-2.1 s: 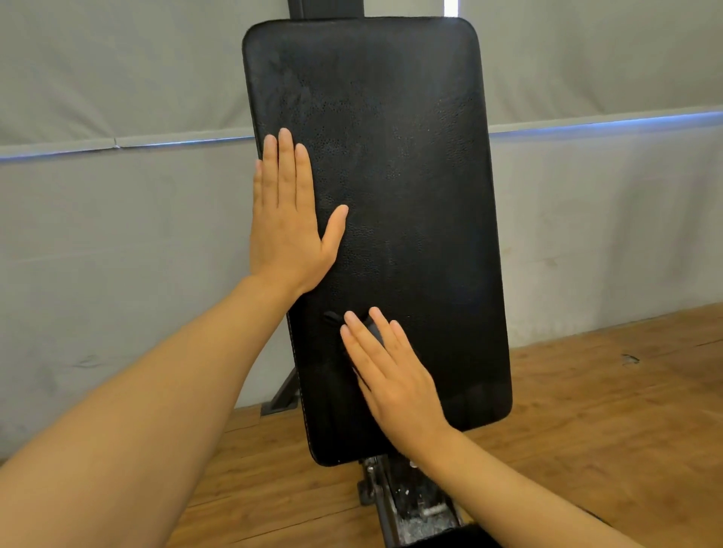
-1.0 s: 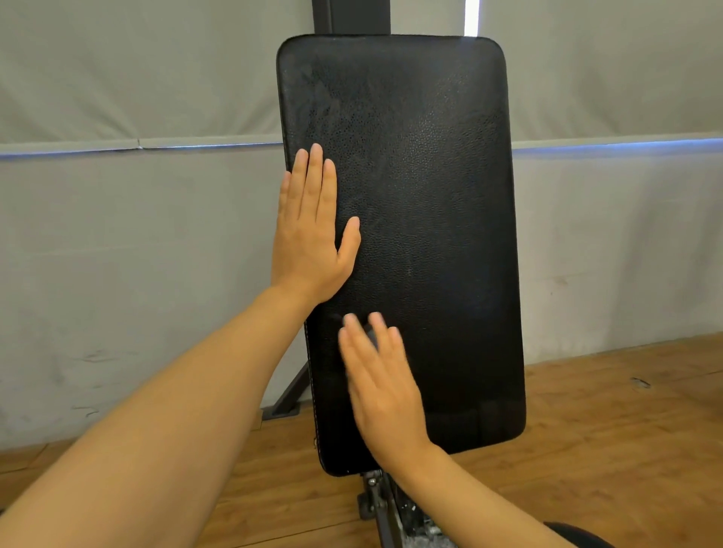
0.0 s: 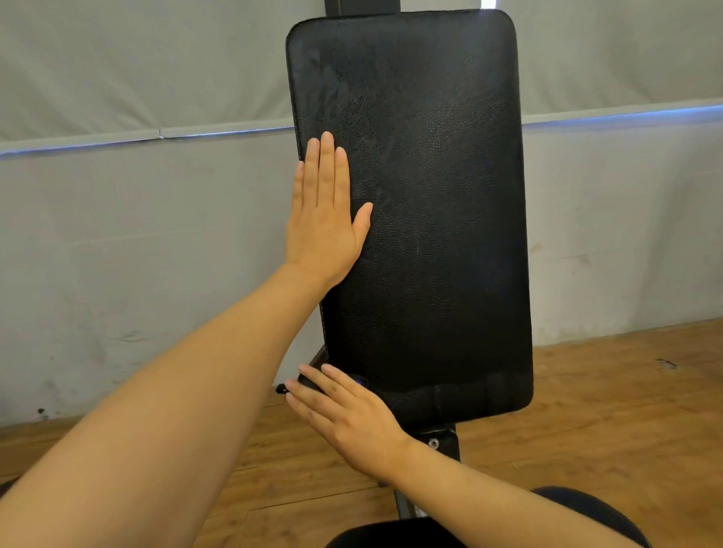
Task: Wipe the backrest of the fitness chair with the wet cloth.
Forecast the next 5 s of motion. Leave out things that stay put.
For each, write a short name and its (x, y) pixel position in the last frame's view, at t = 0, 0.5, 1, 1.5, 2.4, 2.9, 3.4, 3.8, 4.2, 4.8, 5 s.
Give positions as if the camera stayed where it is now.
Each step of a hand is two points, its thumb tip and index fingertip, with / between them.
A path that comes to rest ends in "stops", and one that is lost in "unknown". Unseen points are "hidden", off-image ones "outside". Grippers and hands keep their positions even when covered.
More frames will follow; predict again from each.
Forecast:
small dark cloth with loop: (328, 386) (335, 419) (342, 401) (382, 379) (470, 382) (358, 397) (491, 373) (454, 364) (513, 373) (507, 362) (509, 345)
left hand: (367, 197)/(334, 144) (366, 197)/(333, 146) (367, 197)/(334, 146) (366, 197)/(333, 144) (366, 197)/(333, 146) (365, 198)/(326, 149) (364, 201)/(335, 162) (364, 202)/(336, 158) (363, 202)/(335, 158) (360, 201)/(325, 155) (362, 201)/(323, 155)
right hand: (321, 415)/(291, 389) (342, 442)/(309, 416) (352, 423)/(319, 400) (394, 398)/(356, 375) (490, 398)/(444, 377) (359, 424)/(327, 400) (503, 391)/(464, 367) (446, 389)/(432, 355) (521, 396)/(484, 368) (512, 381)/(483, 354) (507, 368)/(488, 337)

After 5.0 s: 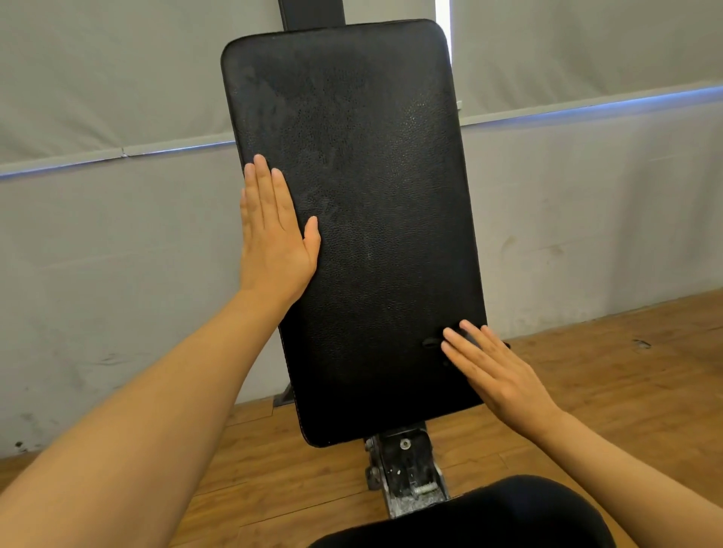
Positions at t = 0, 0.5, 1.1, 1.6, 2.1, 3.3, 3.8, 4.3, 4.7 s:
small dark cloth with loop: (467, 341) (452, 327) (413, 337) (409, 335) (419, 277) (537, 126) (587, 113) (635, 105) (630, 108)
left hand: (310, 212)/(268, 169) (297, 293)/(271, 241) (339, 349)/(319, 297) (324, 383)/(317, 339) (364, 312)/(355, 291) (453, 169)/(442, 147) (560, 125)/(530, 115) (604, 116)/(577, 103) (599, 116)/(578, 98)
right hand: (468, 364)/(445, 335) (453, 350)/(428, 322) (417, 355)/(398, 333) (401, 349)/(398, 337) (417, 286)/(412, 282) (539, 125)/(518, 139) (604, 107)/(570, 128) (657, 103)/(617, 113) (650, 105)/(608, 117)

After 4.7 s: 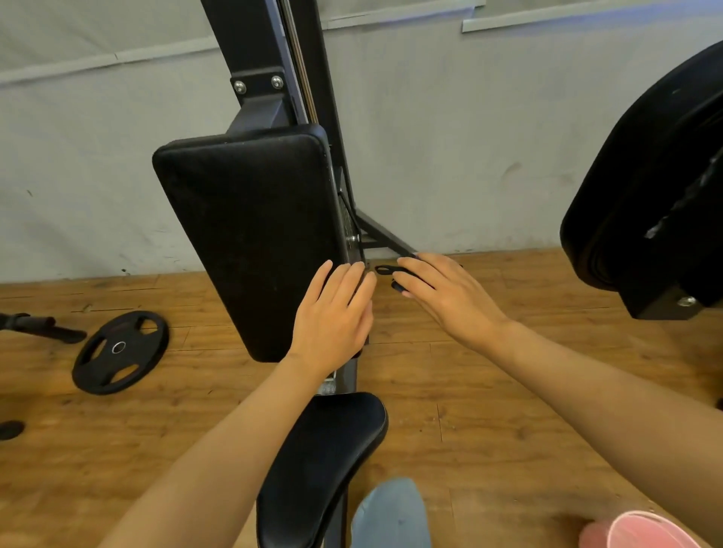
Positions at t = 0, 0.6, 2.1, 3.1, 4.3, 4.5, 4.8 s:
small dark cloth with loop: (407, 277) (353, 191) (331, 187) (326, 200) (319, 125) (334, 161) (339, 199)
left hand: (365, 295)/(367, 271) (325, 230)/(324, 210) (325, 213)/(314, 182) (329, 219)/(325, 191) (329, 221)/(324, 190) (329, 220)/(324, 189) (326, 219)/(317, 186)
right hand: (407, 288)/(400, 272) (355, 198)/(351, 183) (329, 204)/(329, 169) (335, 212)/(326, 186) (326, 139)/(320, 102) (334, 181)/(335, 146) (341, 219)/(337, 188)

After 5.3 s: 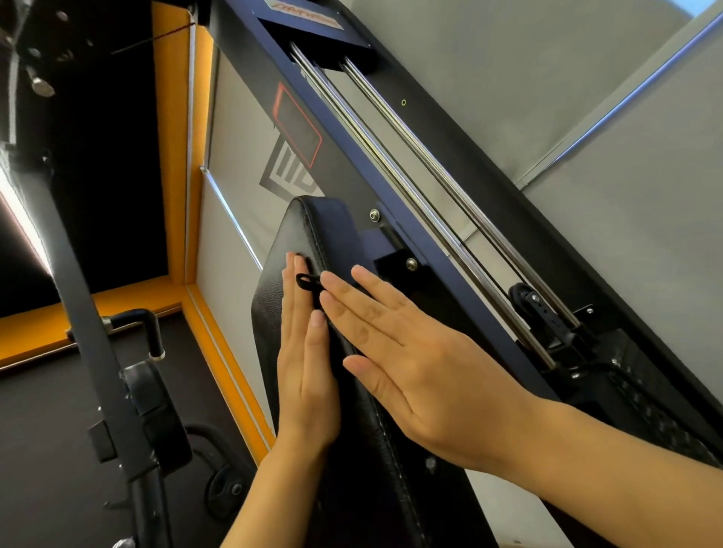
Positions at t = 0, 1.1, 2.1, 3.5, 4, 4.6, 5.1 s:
small dark cloth with loop: (324, 293) (353, 362) (377, 404) (402, 450) outside outside outside
left hand: (318, 309)/(301, 263) (316, 313)/(299, 261) (316, 311)/(295, 265) (381, 538)/(347, 461) (385, 545)/(349, 467) outside/(353, 469) outside/(354, 472)
right hand: (348, 351)/(327, 286) (369, 420)/(346, 345) (388, 446)/(367, 364) (409, 492)/(396, 406) outside/(429, 512) outside outside

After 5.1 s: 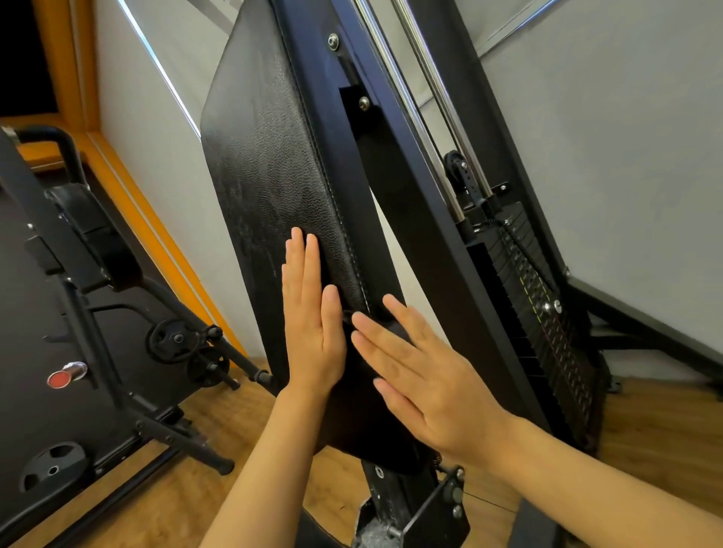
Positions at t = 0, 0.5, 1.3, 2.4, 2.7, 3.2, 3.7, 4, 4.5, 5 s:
small dark cloth with loop: (383, 331) (398, 366) (388, 385) (380, 317) (399, 410) (370, 297) (379, 373) (379, 389) (296, 440) (247, 531)
left hand: (327, 278)/(305, 234) (326, 282)/(303, 240) (326, 282)/(303, 241) (328, 281)/(304, 242) (327, 283)/(304, 241) (332, 299)/(308, 252) (353, 364)/(329, 315) (348, 402)/(331, 354) (273, 508)/(267, 472) outside/(201, 547)
right hand: (375, 369)/(357, 321) (393, 400)/(375, 354) (394, 401)/(380, 355) (382, 332)/(376, 286) (393, 429)/(393, 377) (364, 302)/(366, 253) (392, 409)/(372, 358) (400, 418)/(369, 376) (306, 443)/(284, 414) (251, 525)/(240, 514)

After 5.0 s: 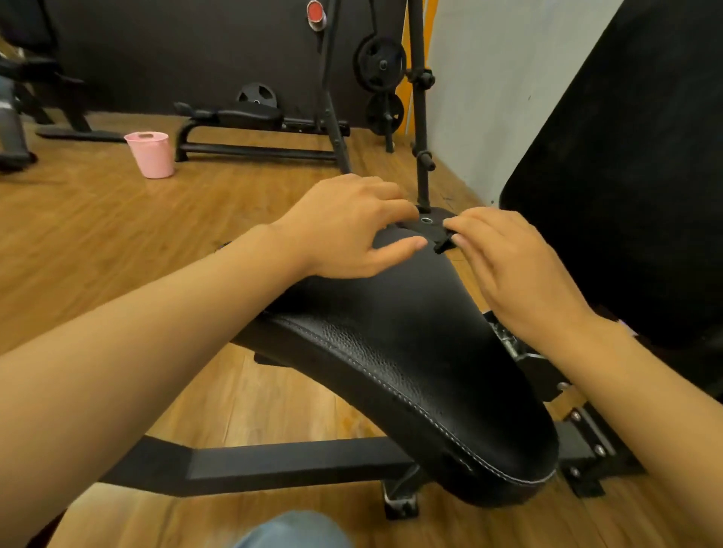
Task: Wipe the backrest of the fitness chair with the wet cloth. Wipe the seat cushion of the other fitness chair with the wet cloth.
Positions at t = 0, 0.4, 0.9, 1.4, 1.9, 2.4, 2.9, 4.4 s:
small dark cloth with loop: (450, 240) (382, 220) (339, 201) (277, 53) hidden hidden hidden hidden
left hand: (423, 234)/(411, 217) (362, 205)/(357, 200) (302, 196)/(304, 176) (231, 83)/(251, 73) outside unknown
right hand: (461, 239)/(450, 224) (382, 233)/(376, 221) (341, 204)/(334, 190) (270, 49)/(277, 56) unknown

